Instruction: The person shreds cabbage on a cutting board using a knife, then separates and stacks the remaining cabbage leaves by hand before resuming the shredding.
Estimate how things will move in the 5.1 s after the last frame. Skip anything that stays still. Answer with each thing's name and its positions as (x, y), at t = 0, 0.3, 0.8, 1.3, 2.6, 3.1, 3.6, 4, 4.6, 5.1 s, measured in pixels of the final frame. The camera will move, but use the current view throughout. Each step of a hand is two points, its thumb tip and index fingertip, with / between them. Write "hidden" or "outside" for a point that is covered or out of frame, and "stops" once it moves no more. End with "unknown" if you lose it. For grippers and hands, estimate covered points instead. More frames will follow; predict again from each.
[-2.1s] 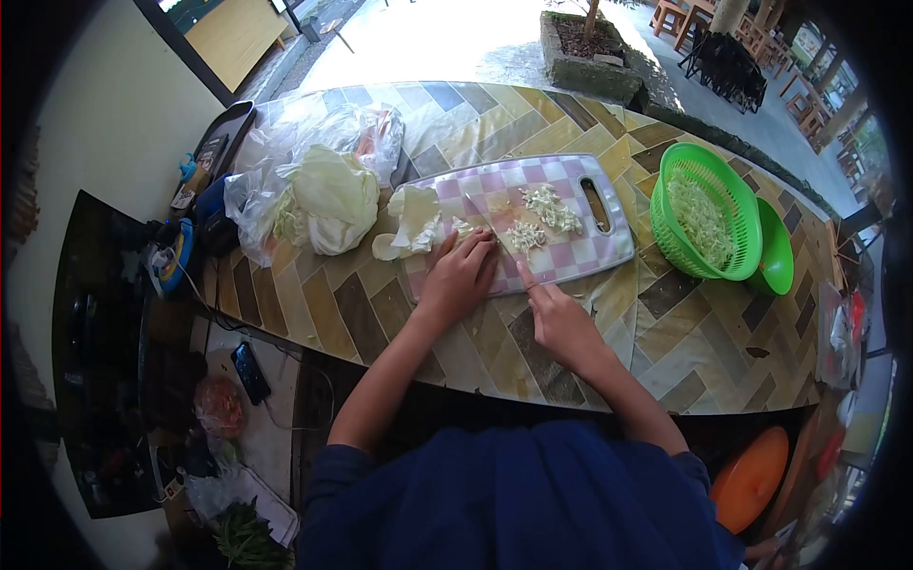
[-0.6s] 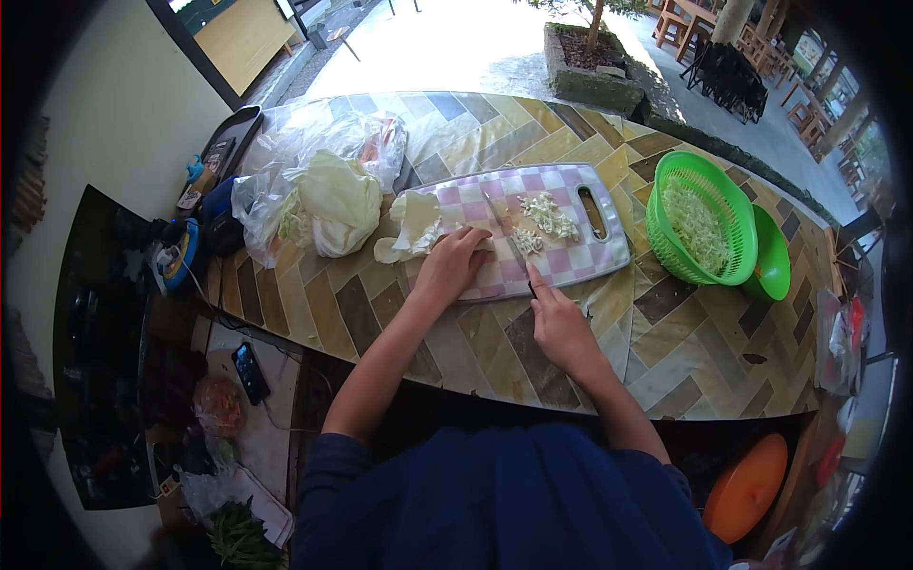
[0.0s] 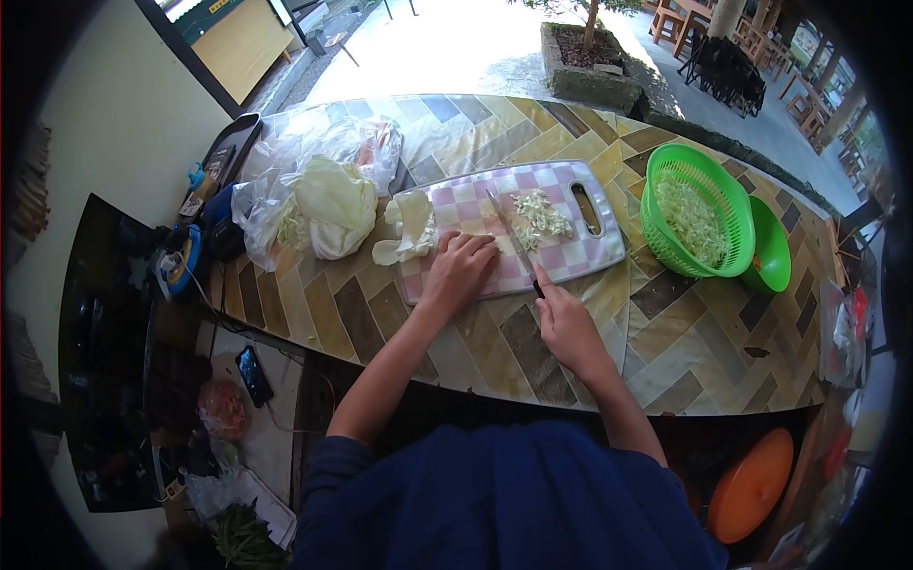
black-handled kitchen knife: (516, 244) (509, 249) (507, 251) (510, 250) (501, 249) (491, 241) (502, 249) (497, 256) (503, 247) (491, 254)
right hand: (539, 303)/(537, 262) (534, 310)/(529, 267) (538, 308)/(526, 268) (538, 311)/(527, 269) (523, 311)/(518, 266) (512, 310)/(504, 261) (520, 308)/(520, 262) (514, 322)/(511, 273) (527, 304)/(521, 260) (522, 324)/(508, 275)

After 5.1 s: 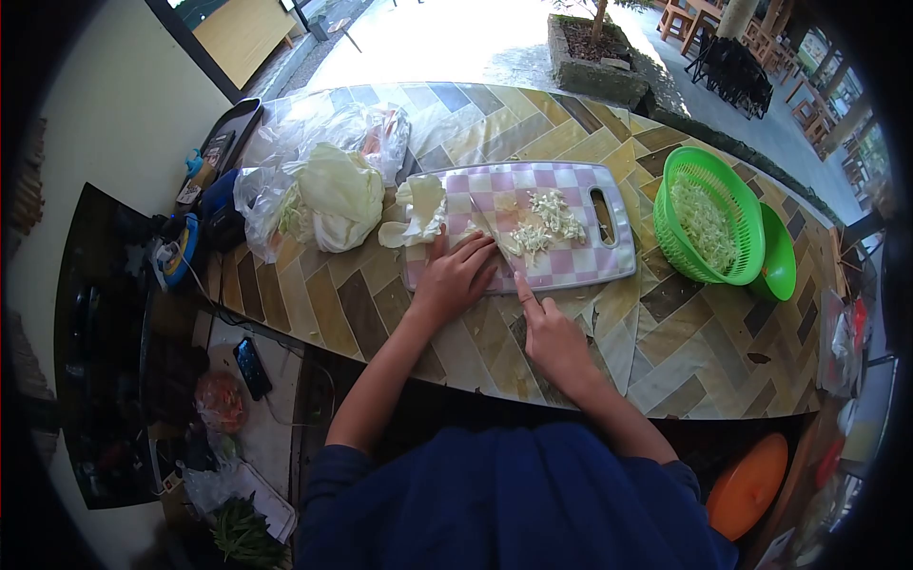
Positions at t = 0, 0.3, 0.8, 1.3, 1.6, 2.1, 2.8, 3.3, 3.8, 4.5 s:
black-handled kitchen knife: (504, 252) (505, 240) (508, 253) (504, 240) (513, 242) (502, 247) (535, 240) (527, 246) (519, 253) (516, 238)
small bunch of cabbage leaf pieces: (475, 237) (476, 235) (476, 236) (477, 237) (479, 237) (478, 236) (492, 224) (489, 234) (489, 233) (489, 243)
left hand: (491, 268)/(492, 245) (494, 267)/(495, 244) (495, 267)/(495, 245) (495, 265)/(495, 245) (494, 267)/(495, 248) (494, 265)/(494, 248) (500, 226)/(500, 217) (504, 265)/(503, 243) (505, 268)/(501, 245) (467, 233)/(464, 212)
right hand: (533, 325)/(521, 275) (526, 304)/(518, 256) (537, 313)/(528, 268) (523, 299)/(517, 255) (533, 303)/(531, 257) (518, 311)/(514, 266) (550, 299)/(551, 257) (545, 305)/(545, 262) (534, 315)/(533, 269) (536, 300)/(535, 256)

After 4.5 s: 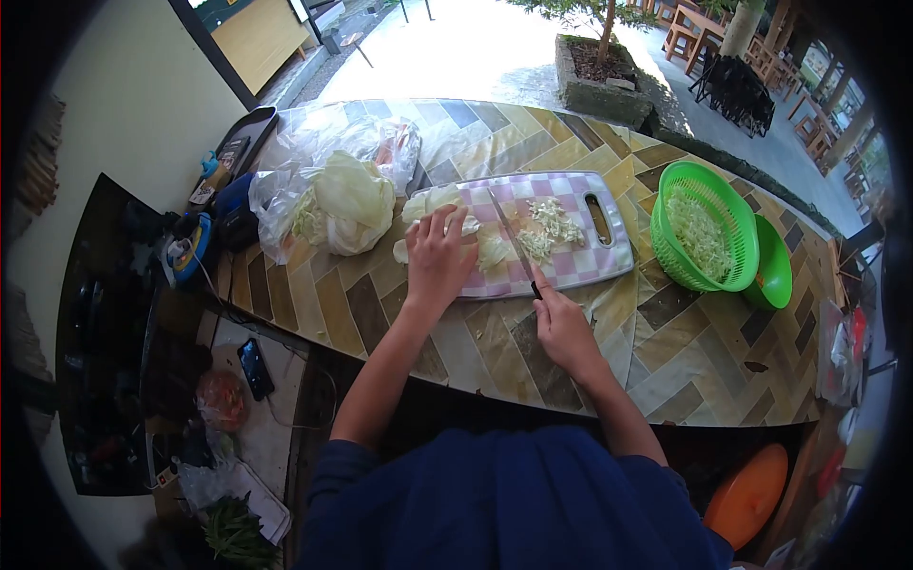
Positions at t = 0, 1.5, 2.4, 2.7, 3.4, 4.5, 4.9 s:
left hand: (472, 240)/(470, 219) (500, 249)/(498, 243) (502, 258)/(503, 252) (507, 271)/(505, 250) stops
right hand: (536, 304)/(535, 262) (545, 312)/(545, 271) (555, 312)/(556, 271) (540, 316)/(540, 275) (531, 315)/(528, 268) (530, 321)/(531, 276) (523, 312)/(525, 266)

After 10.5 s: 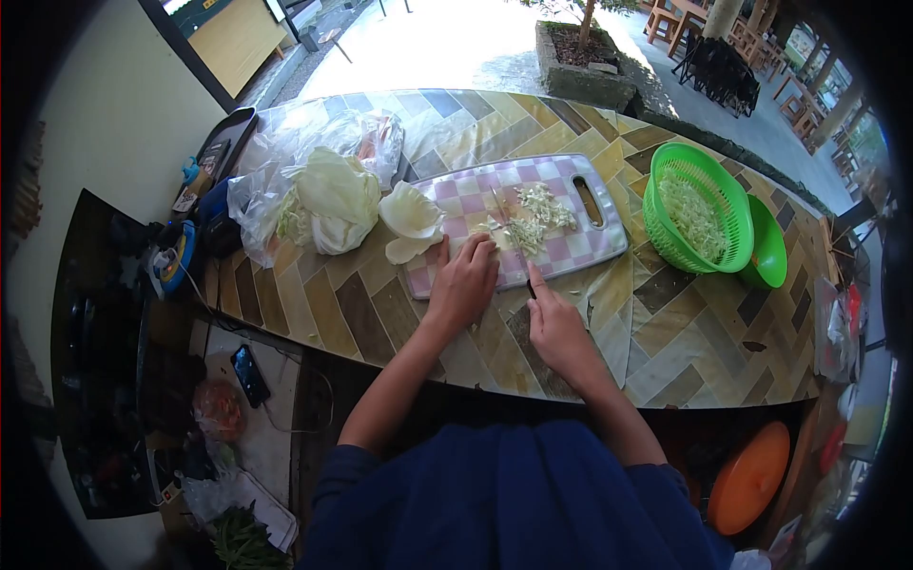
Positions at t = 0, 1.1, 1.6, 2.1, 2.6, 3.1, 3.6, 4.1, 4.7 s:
left hand: (493, 266)/(490, 244) (500, 257)/(489, 228) (499, 257)/(489, 228) (499, 256)/(489, 229) (497, 254)/(488, 229) (487, 255)/(486, 230) (485, 251)/(490, 237) stops

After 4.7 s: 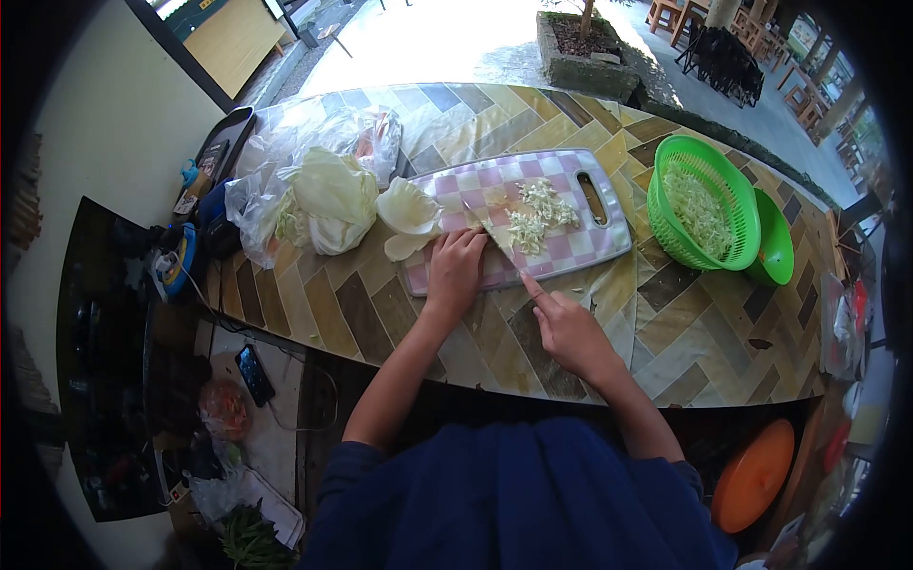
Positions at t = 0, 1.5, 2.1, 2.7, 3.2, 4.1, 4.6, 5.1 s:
black-handled kitchen knife: (508, 256) (503, 261) (505, 251) (496, 260) (491, 251) (491, 258) (487, 251) (504, 238)
right hand: (538, 315)/(525, 271) (522, 321)/(519, 275) (522, 314)/(517, 266) (509, 322)/(509, 275) (507, 315)/(505, 269) (500, 319)/(504, 273) (500, 318)/(500, 269) (520, 300)/(518, 254)

